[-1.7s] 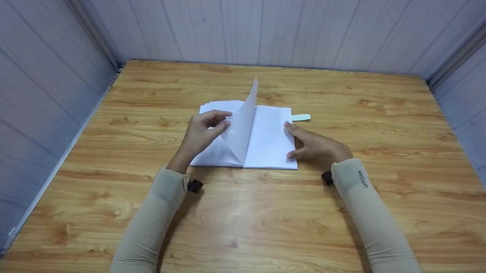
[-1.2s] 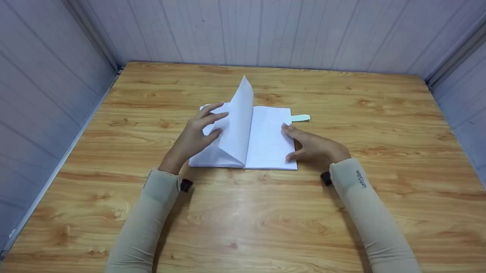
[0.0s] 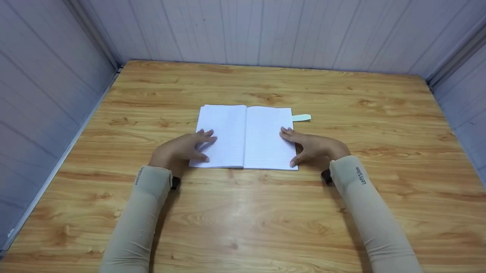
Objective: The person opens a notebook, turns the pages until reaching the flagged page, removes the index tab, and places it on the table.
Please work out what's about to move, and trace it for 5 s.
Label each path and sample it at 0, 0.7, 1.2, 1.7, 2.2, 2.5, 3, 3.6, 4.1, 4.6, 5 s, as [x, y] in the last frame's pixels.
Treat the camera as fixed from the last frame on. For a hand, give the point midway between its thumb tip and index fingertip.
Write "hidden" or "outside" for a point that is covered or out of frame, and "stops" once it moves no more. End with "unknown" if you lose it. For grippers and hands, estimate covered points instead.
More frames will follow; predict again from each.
left hand: [210, 147] [209, 148] [209, 147] [209, 148] [209, 148] [210, 147] [210, 148] [222, 139] [251, 142] [266, 150] [271, 152]

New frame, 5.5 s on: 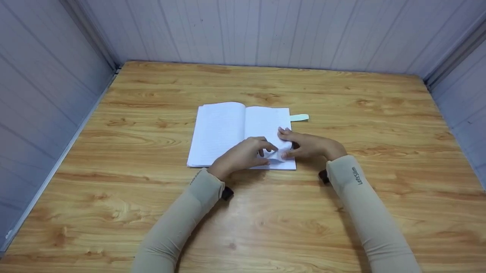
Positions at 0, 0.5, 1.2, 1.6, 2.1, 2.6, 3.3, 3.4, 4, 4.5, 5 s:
left hand: [272, 155] [268, 151] [262, 134] [251, 124] [235, 119] [226, 119] [225, 136] [226, 138] [222, 148] [217, 149] unknown
right hand: [277, 142] [278, 143] [287, 129] [286, 132] [283, 136] [282, 138] [281, 142] [281, 144] unknown

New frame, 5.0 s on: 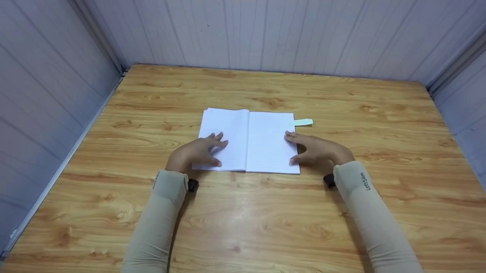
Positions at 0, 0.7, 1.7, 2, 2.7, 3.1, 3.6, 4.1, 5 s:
pale green index tab: [301, 123] [301, 123] [299, 123] [298, 124] [296, 124] [296, 123] [297, 120] [301, 120] [313, 122]
right hand: [285, 146] [291, 123] [297, 114] [295, 116] [293, 121] [294, 120] [296, 117] [300, 117] [311, 120]

